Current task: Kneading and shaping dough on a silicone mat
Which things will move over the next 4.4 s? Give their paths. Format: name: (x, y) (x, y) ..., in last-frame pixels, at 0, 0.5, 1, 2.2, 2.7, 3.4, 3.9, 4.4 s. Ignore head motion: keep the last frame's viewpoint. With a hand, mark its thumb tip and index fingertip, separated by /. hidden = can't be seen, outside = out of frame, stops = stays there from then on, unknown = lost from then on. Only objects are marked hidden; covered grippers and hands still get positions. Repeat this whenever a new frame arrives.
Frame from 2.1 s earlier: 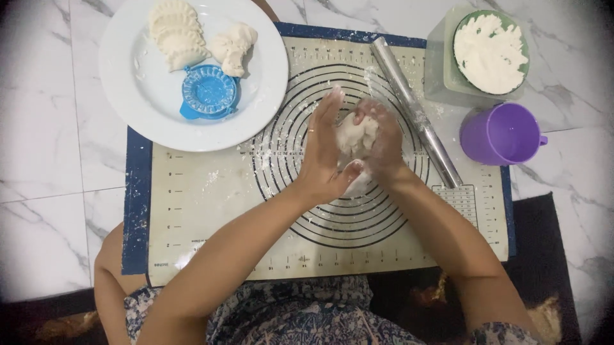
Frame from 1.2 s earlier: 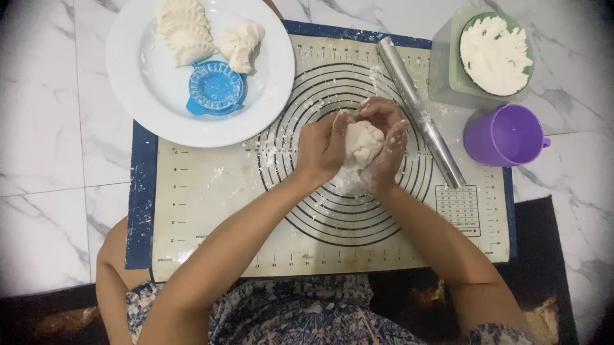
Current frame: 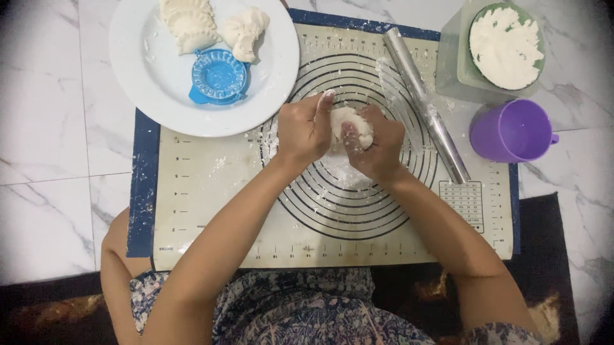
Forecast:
large lump of white dough: (349, 127) (351, 127) (336, 119) (350, 103) (351, 107) (337, 111) (338, 109) (323, 101)
small piece of white dough: hidden hidden hidden hidden hidden (378, 96) (394, 95) (411, 92)
left hand: (329, 94)/(327, 123) (330, 90)/(326, 125) (306, 78)/(312, 121) (356, 108)/(350, 82) (355, 109)/(347, 89) (353, 108)/(349, 92) (351, 111)/(352, 97) (327, 88)/(325, 74)
right hand: (344, 122)/(349, 119) (352, 112)/(353, 126) (395, 94)/(370, 96) (358, 110)/(370, 93) (364, 114)/(372, 105) (393, 87)/(382, 81) (403, 85)/(394, 74) (384, 89)/(392, 76)

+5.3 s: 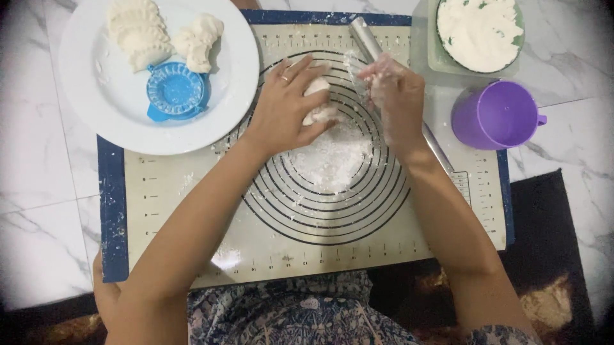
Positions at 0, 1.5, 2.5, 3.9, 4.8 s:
large lump of white dough: (318, 101) (290, 68) (288, 74) stops
small piece of white dough: hidden (349, 111) (305, 151) (297, 146) (292, 131)
left hand: (338, 116)/(324, 97) (281, 96)/(268, 58) (305, 169)/(305, 140) (290, 152)/(289, 137) (284, 139)/(281, 129)
right hand: (383, 68)/(362, 79) (342, 102)/(325, 112) (489, 112)/(489, 107) (303, 153)/(299, 136) (313, 138)/(296, 121)

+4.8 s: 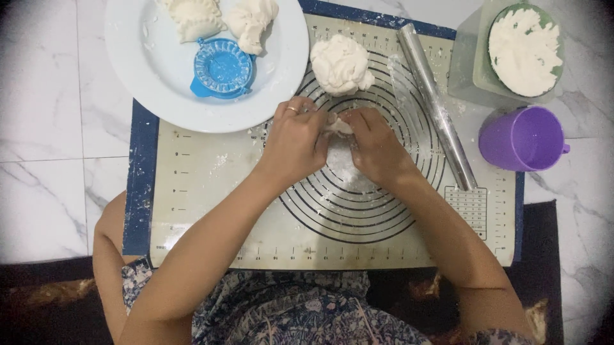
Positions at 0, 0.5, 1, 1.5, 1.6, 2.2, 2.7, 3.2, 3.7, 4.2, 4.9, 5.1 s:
small piece of white dough: (338, 126) (337, 144) (339, 144) (337, 135) (338, 133) (343, 136) (344, 139) (336, 142) (333, 141) (339, 139) (335, 132) (333, 135)
left hand: (329, 132)/(328, 121) (336, 158)/(330, 137) (331, 153)/(330, 131) (331, 138)/(330, 126) (330, 136)/(329, 126) (329, 136)/(328, 129) (332, 142)/(335, 129) (326, 158)/(328, 126) (330, 151)/(334, 121) (334, 156)/(336, 115) (323, 137)/(330, 105) (323, 145)/(326, 114)
right hand: (356, 135)/(342, 116) (362, 153)/(351, 139) (345, 154)/(344, 137) (350, 144)/(340, 129) (349, 139)/(339, 126) (359, 153)/(342, 126) (359, 159)/(354, 125) (360, 159)/(350, 122) (345, 160)/(343, 125) (343, 153)/(338, 125) (347, 136)/(328, 121) (349, 140)/(331, 124)

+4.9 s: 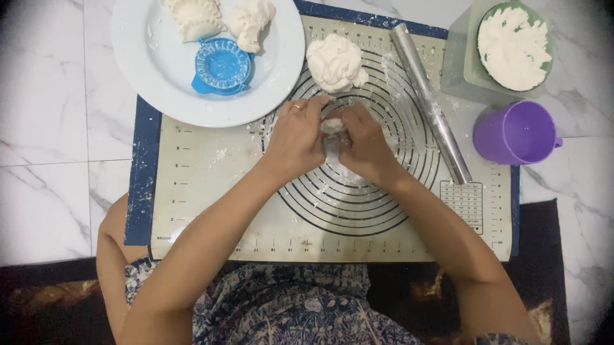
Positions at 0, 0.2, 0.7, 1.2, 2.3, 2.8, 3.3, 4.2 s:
small piece of white dough: (332, 126) (330, 128) (330, 139) (331, 145) (332, 133) (333, 130) (337, 135) (334, 138)
left hand: (320, 131)/(327, 98) (321, 139)/(323, 108) (329, 152)/(324, 126) (325, 159)/(324, 132) (323, 138)/(321, 130) (322, 133)/(323, 122) (325, 134)/(329, 124) (324, 153)/(324, 107)
right hand: (344, 129)/(325, 114) (346, 133)/(328, 117) (351, 150)/(336, 137) (335, 163)/(331, 135) (347, 138)/(332, 125) (361, 151)/(338, 128) (349, 157)/(342, 119) (340, 148)/(332, 128)

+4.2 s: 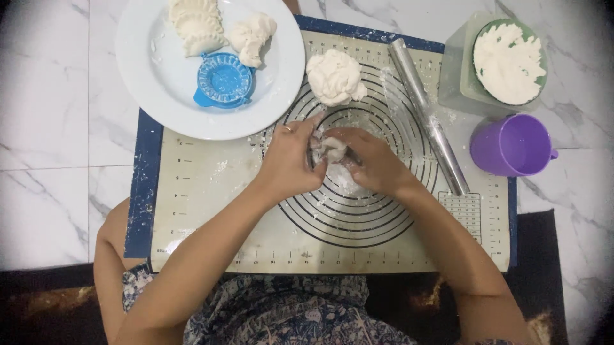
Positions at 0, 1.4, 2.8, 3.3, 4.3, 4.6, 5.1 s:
small piece of white dough: (332, 149) (329, 137) (335, 148) (338, 137) stops
left hand: (322, 163)/(322, 118) (328, 147)/(329, 127) (325, 152)/(325, 142) (327, 140)/(328, 131) (333, 150)/(331, 124) (332, 144)/(329, 122) (324, 146)/(322, 132)
right hand: (338, 158)/(330, 139) (357, 144)/(340, 132) (348, 159)/(333, 141) (348, 142)/(335, 130) (332, 140)/(339, 121) (342, 135)/(338, 124) (344, 150)/(331, 126)

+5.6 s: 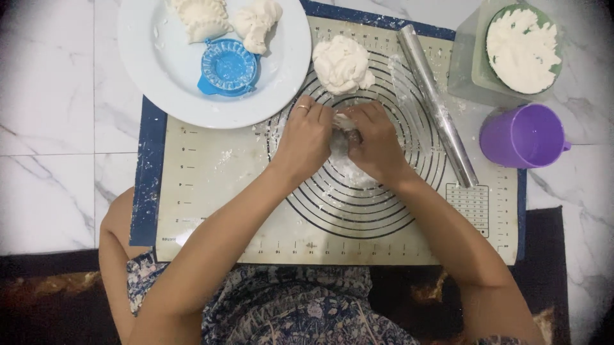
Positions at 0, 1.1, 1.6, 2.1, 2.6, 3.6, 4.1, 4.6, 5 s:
small piece of white dough: (343, 122) (344, 133) (343, 141) (342, 132) (341, 134) (333, 127) (352, 116) (347, 129) (336, 132)
left hand: (328, 119)/(329, 115) (355, 150)/(338, 109) (342, 156)/(343, 127) (347, 139)/(339, 118) (338, 152)/(337, 105) (329, 138)/(334, 114) (340, 132)/(340, 110) (333, 140)/(329, 112) (334, 145)/(330, 123)
right hand: (355, 127)/(336, 114) (357, 108)/(371, 71) (358, 93)/(355, 63) (372, 75)/(372, 68) (359, 124)/(348, 114) (360, 138)/(334, 113) (366, 133)/(362, 108) (364, 149)/(360, 110) (357, 141)/(342, 121)

